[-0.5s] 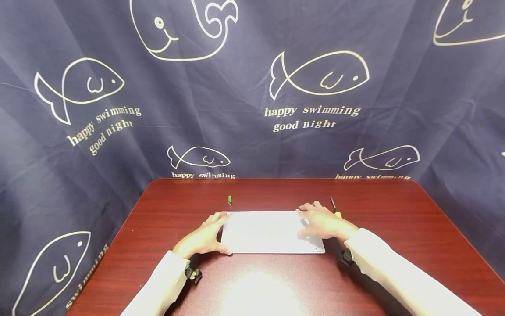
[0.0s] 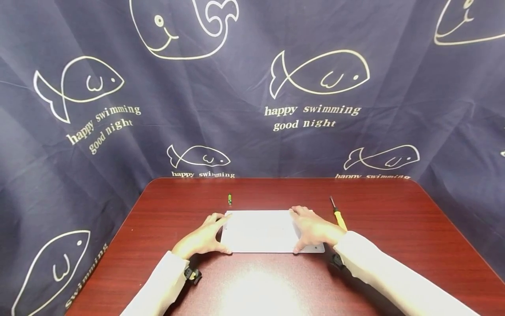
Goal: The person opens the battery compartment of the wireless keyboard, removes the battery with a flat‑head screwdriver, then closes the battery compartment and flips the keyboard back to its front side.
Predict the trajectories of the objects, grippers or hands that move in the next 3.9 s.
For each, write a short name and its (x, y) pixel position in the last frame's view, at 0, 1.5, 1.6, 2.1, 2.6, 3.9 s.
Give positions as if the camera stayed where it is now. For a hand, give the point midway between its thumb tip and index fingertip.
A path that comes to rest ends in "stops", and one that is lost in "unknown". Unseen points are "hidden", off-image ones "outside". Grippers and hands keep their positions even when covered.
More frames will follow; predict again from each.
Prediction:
white wireless keyboard: (273, 231) (267, 231) (268, 231) (267, 224) (260, 208) (267, 204)
left hand: (236, 234) (229, 215) (231, 214) (226, 200) (227, 175) (264, 187)
right hand: (297, 231) (285, 235) (285, 235) (287, 230) (278, 222) (279, 197)

